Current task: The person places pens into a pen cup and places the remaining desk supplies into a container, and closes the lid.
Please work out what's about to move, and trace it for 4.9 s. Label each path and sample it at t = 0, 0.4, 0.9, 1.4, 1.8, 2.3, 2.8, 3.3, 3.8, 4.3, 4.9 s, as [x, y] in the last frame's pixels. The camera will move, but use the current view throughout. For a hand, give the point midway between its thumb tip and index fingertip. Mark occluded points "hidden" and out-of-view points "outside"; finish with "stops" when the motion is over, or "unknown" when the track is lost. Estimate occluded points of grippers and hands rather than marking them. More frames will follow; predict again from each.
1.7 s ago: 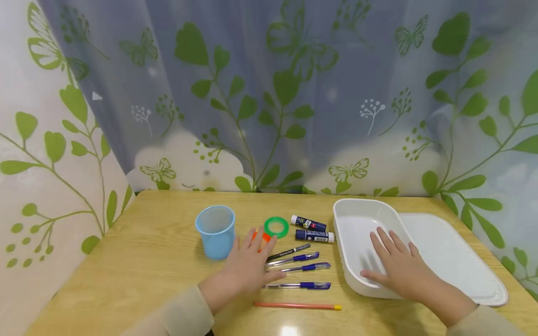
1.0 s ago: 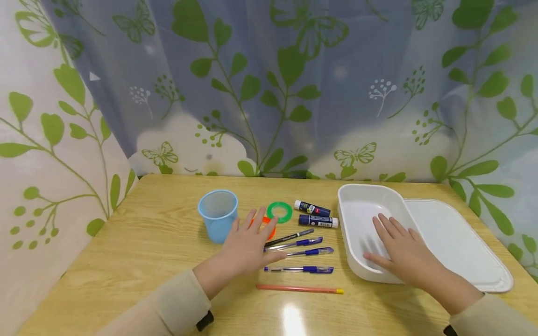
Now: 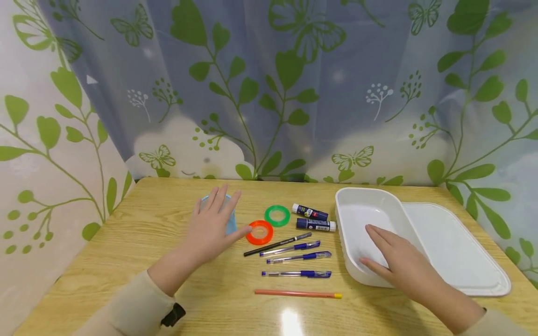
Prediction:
orange pencil with yellow tip: [298, 294] [298, 294] [298, 294] [298, 294] [298, 294] [298, 294] [299, 294] [310, 315] [296, 301] [302, 283] [305, 261]
left hand: [248, 207] [219, 193] [212, 197] [211, 200] [214, 204] stops
right hand: [358, 240] [351, 245] [332, 267] [330, 287] [331, 289] [328, 290] [328, 295] [328, 297] [325, 277] [329, 255] [331, 239]

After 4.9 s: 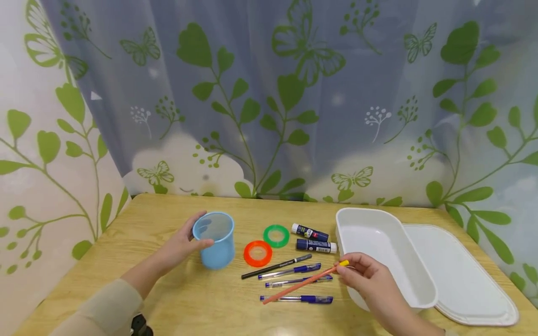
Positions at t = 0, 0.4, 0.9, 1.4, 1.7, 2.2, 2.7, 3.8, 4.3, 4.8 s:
orange pencil with yellow tip: [306, 283] [303, 276] [302, 260] [300, 255] [299, 252] [296, 243] [288, 233] [272, 223] [264, 220] [257, 219]
right hand: [333, 259] [330, 252] [328, 238] [328, 231] [325, 230] [323, 223] [318, 215] [303, 206] [293, 204] [286, 202]

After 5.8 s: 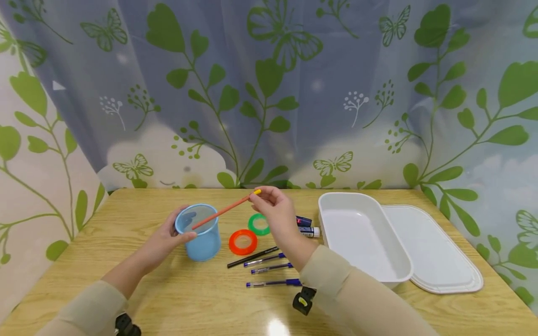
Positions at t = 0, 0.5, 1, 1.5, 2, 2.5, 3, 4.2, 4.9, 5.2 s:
orange pencil with yellow tip: [226, 210] [222, 211] [223, 212] [220, 214] [217, 216] [214, 218] [213, 221] stops
right hand: [253, 191] [248, 193] [247, 193] [241, 196] [238, 198] [233, 202] [229, 204] [231, 209] [251, 213] [257, 216]

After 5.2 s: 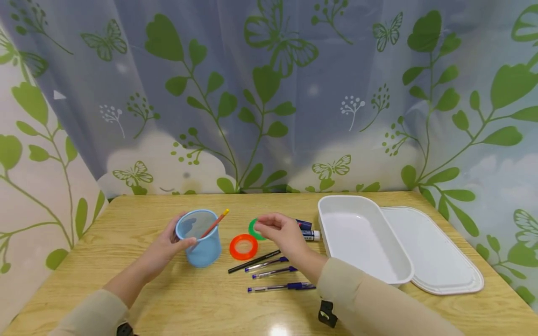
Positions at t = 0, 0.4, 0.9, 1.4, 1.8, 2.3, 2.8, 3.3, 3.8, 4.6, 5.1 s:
right hand: [257, 220] [266, 223] [275, 227] [277, 237] [283, 239] [286, 244] [286, 251] [285, 257] [286, 258] [282, 256] [283, 239]

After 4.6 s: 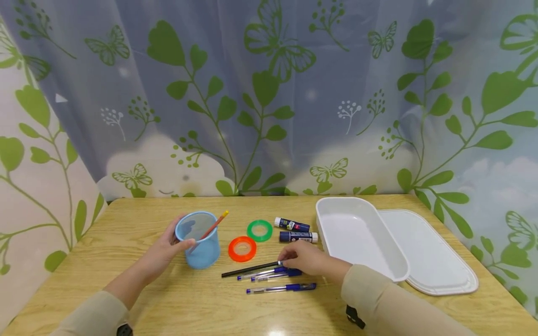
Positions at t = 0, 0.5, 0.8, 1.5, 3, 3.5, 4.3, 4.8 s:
black pencil with gray end: [260, 267] [261, 258] [267, 252] [278, 241] [272, 230] [271, 227] [269, 224] [266, 221]
right hand: [280, 257] [281, 241] [286, 233] [297, 223] [295, 213] [294, 211] [292, 208] [290, 206]

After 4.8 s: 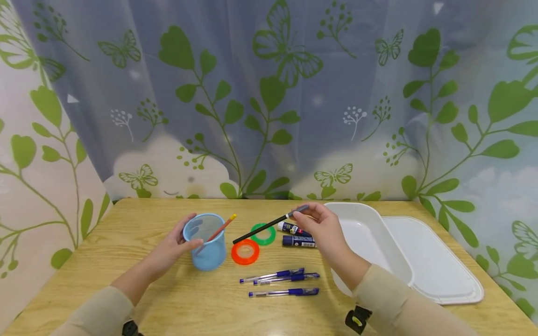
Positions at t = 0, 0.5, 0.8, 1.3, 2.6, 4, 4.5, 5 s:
black pencil with gray end: [271, 224] [267, 221] [266, 219] [262, 215] [243, 221] [227, 225] [223, 228] [220, 229]
right hand: [294, 209] [291, 206] [290, 205] [287, 201] [265, 206] [240, 214] [235, 217] [231, 219]

